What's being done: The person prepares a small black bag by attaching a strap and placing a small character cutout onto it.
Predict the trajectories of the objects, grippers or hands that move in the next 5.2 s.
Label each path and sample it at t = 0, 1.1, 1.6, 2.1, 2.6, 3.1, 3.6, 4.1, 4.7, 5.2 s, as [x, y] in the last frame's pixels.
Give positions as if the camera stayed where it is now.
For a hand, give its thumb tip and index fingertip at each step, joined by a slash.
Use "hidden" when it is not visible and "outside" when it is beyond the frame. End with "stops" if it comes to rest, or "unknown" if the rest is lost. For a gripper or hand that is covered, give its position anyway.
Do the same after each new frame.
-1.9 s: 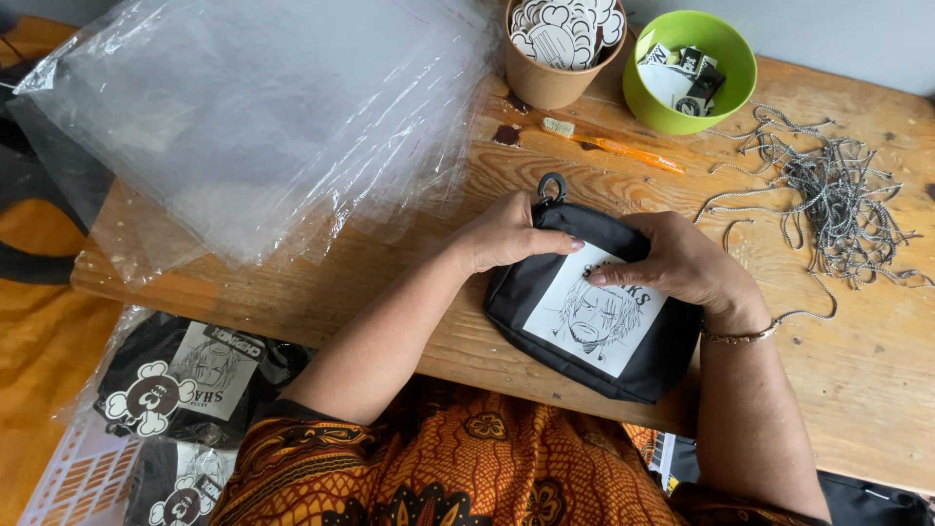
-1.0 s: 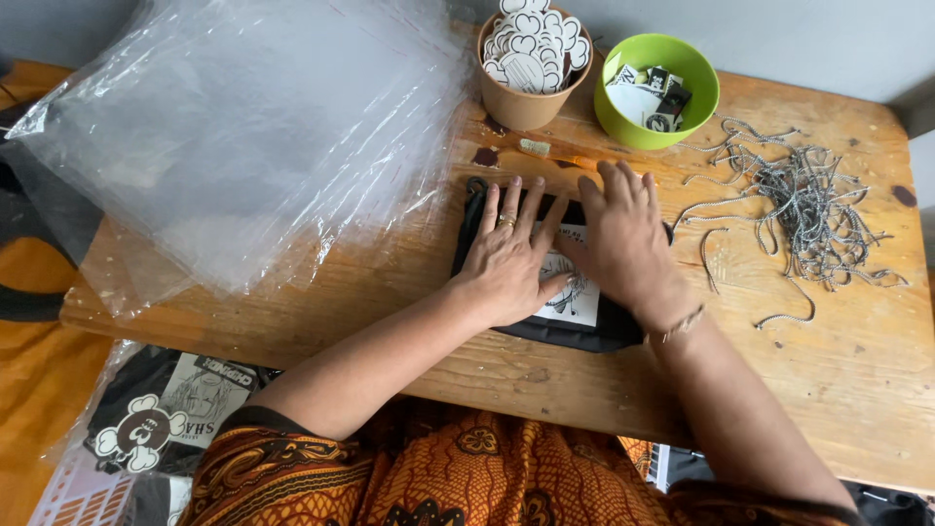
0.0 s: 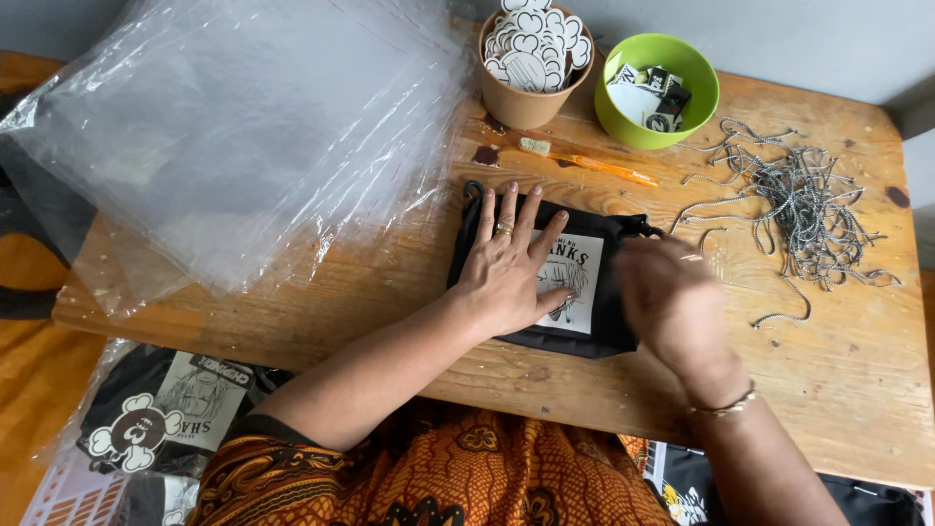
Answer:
black pouch with white character print: [552, 275] [561, 296] [556, 298] [555, 298] [555, 298] [555, 298] [554, 294] [555, 293] [559, 297] [556, 301]
orange toothbrush: [587, 162] [587, 162] [587, 162] [587, 162] [587, 162] [587, 162] [587, 162] [586, 160] [575, 234] [663, 271]
left hand: [575, 294]/[565, 214] [604, 339]/[626, 254] [601, 330]/[624, 255] [601, 333]/[621, 258] [602, 332]/[618, 256] [603, 333]/[612, 260] [599, 336]/[605, 273] [599, 310]/[589, 242] [539, 214]/[515, 160] [569, 229]/[529, 183]
right hand: [614, 269]/[616, 260] [609, 235]/[594, 255] [638, 248]/[629, 247] [603, 243]/[609, 256] [593, 246]/[610, 237] [605, 245]/[620, 244] [558, 272]/[595, 227] [602, 189]/[594, 149] [586, 241]/[588, 235] [685, 276]/[695, 279]

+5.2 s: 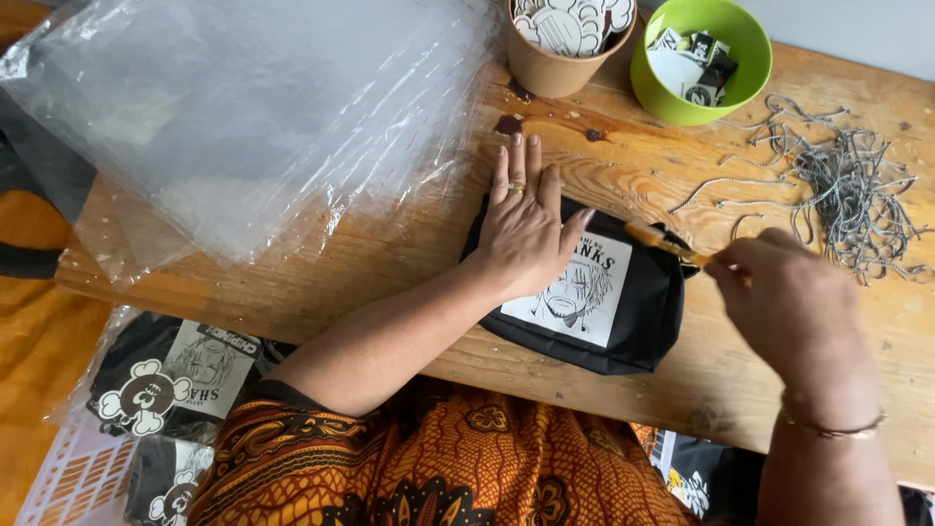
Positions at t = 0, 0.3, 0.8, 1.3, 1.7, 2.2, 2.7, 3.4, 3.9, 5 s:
black pouch with white character print: [574, 283] [574, 279] [572, 272] [574, 271] [574, 269] [573, 270] [564, 248] [560, 242] [564, 240] [565, 235]
orange toothbrush: [691, 256] [653, 221] [553, 194] [586, 135] [601, 135] [551, 207] [593, 188] [649, 191] [625, 232] [663, 197]
left hand: [592, 208]/[551, 156] [641, 296]/[646, 219] [630, 322]/[648, 248] [632, 320]/[651, 245] [633, 319]/[651, 242] [634, 324]/[643, 245] [626, 292]/[600, 225] [590, 189]/[588, 158] [597, 178]/[587, 154] [589, 177]/[569, 129]
right hand: [714, 262]/[724, 265] [674, 227]/[679, 219] [565, 178]/[561, 180] [610, 133]/[613, 124] [628, 136]/[630, 122] [572, 201]/[558, 183] [612, 187]/[615, 178] [667, 182]/[674, 179] [645, 227]/[643, 226] [697, 199]/[697, 198]

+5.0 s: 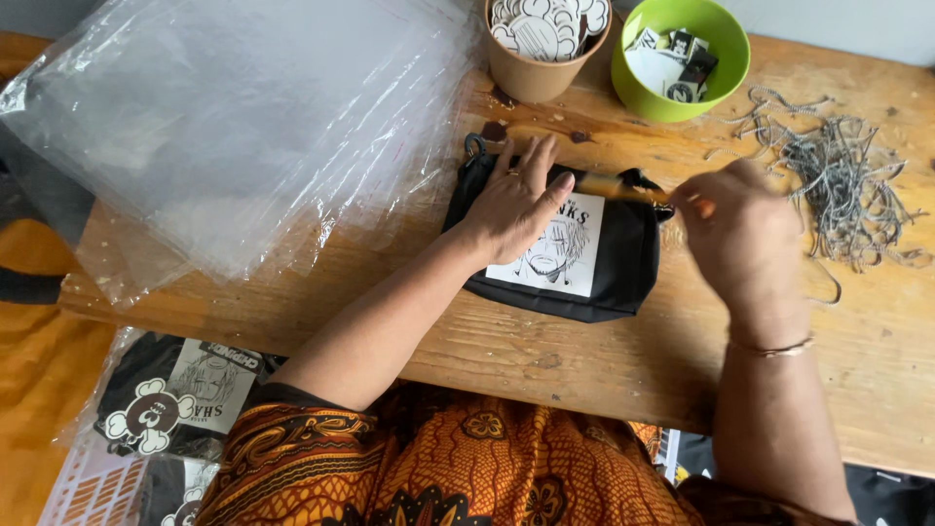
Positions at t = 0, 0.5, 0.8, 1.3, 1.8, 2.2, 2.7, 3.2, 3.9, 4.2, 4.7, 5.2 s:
black pouch with white character print: [554, 238] [553, 239] [550, 238] [551, 241] [549, 241] [550, 241] [547, 242] [545, 247] [536, 260] stops
orange toothbrush: [649, 196] [598, 251] [657, 229] [683, 240] [660, 252] [610, 235] [701, 291] [724, 193] [591, 159] stops
short black-and-white cord: hidden hidden hidden hidden hidden hidden hidden hidden hidden hidden [739, 196] [713, 197]
left hand: [571, 179]/[553, 134] [555, 178]/[549, 120] [559, 182]/[571, 130] [587, 218]/[594, 167] [585, 212]/[593, 167] [576, 182]/[586, 169] [579, 198]/[586, 167] [574, 230]/[581, 178] [594, 216]/[598, 198] [633, 205]/[622, 194] [616, 205]/[617, 197] [637, 233]/[616, 220]
right hand: [683, 196]/[682, 195] [612, 251]/[618, 251] [675, 232]/[694, 237] [700, 249]/[713, 256] [676, 257]/[680, 262] [613, 238]/[617, 228] [721, 293]/[728, 294] [749, 208]/[743, 187] [625, 159]/[614, 141] [628, 242]/[645, 211] [763, 202]/[765, 183] [710, 195]/[723, 193]

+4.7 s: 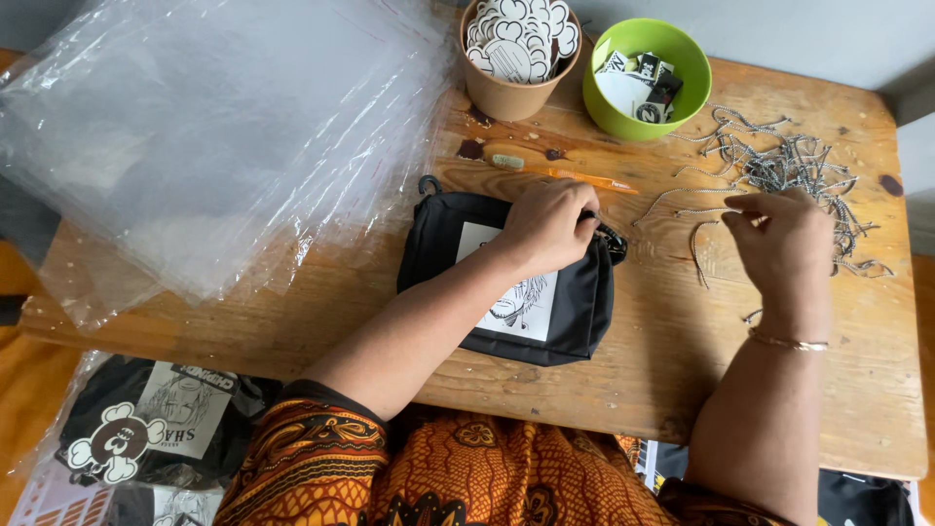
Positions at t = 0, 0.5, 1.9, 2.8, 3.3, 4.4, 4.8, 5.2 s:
short black-and-white cord: [707, 210] [683, 211] [608, 234] [597, 231] [592, 224] [598, 224] [604, 222] [592, 225]
left hand: [591, 220]/[592, 212] [611, 247]/[591, 235] [581, 247]/[583, 223] [584, 207]/[584, 208] [578, 217]/[585, 196] [574, 221]/[572, 221] [577, 219]/[582, 228] [558, 237]/[564, 236]
right hand: [729, 216]/[730, 198] [681, 210]/[693, 208] [615, 246]/[617, 236] [600, 264]/[611, 239] [601, 263]/[606, 230] [596, 246]/[597, 235] [591, 240]/[593, 230] [585, 246]/[593, 230]

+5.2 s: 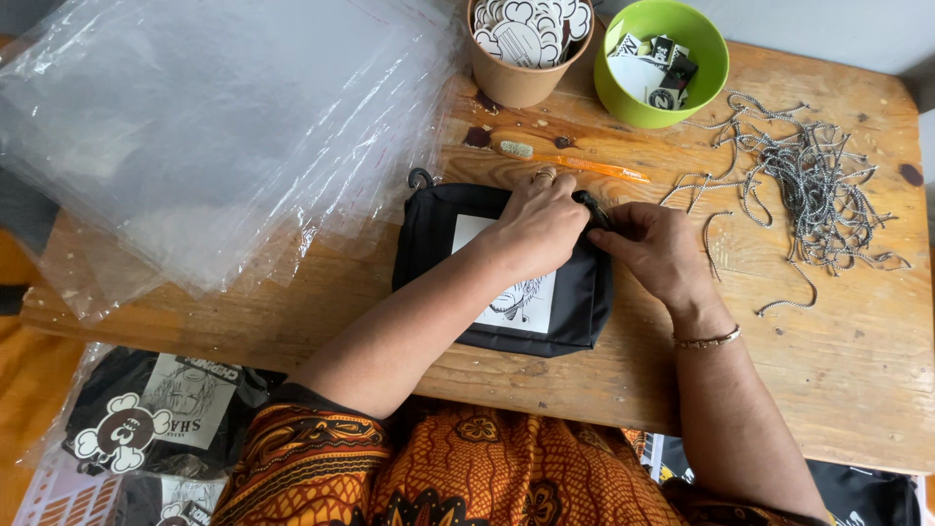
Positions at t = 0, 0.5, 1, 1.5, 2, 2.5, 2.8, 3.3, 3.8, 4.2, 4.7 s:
left hand: [564, 229]/[570, 228] [582, 222]/[572, 220] [579, 225]/[575, 222] [578, 223]/[576, 223] [579, 221]/[579, 218] [576, 226]/[574, 230] [570, 225]/[572, 226] [570, 231]/[579, 217] [577, 223]/[583, 215] [573, 218]/[584, 216] [562, 218]/[574, 219]

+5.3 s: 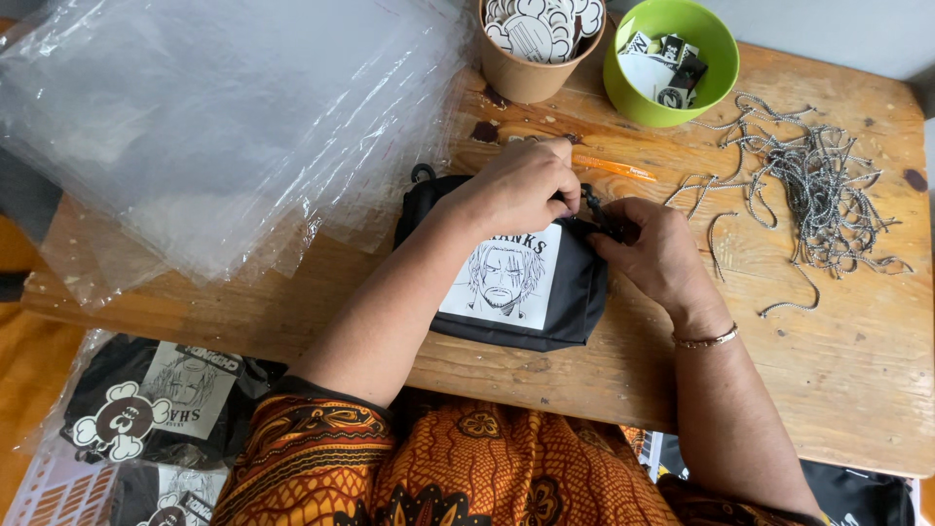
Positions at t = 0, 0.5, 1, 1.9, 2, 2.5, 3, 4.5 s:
black pouch with white character print: [501, 263] [505, 254] [505, 263] [517, 272] [518, 273] [518, 277] [516, 278] [510, 281]
skull-and-crossbones cutout tag: hidden hidden hidden [544, 30] [548, 24] [602, 14] [603, 60] [568, 276]
left hand: [566, 206]/[570, 216] [566, 194]/[566, 205] [578, 201]/[582, 196] [583, 208]/[592, 221] [584, 206]/[596, 218] [595, 220]/[599, 225] [590, 219]/[587, 227] [577, 266]/[597, 231]
right hand: [587, 240]/[596, 220] [616, 204]/[615, 195] [633, 222]/[627, 203] [549, 38]/[579, 10] [561, 26]/[582, 19] [632, 10]/[637, 21] [647, 81]/[655, 80] [656, 214]/[663, 206]

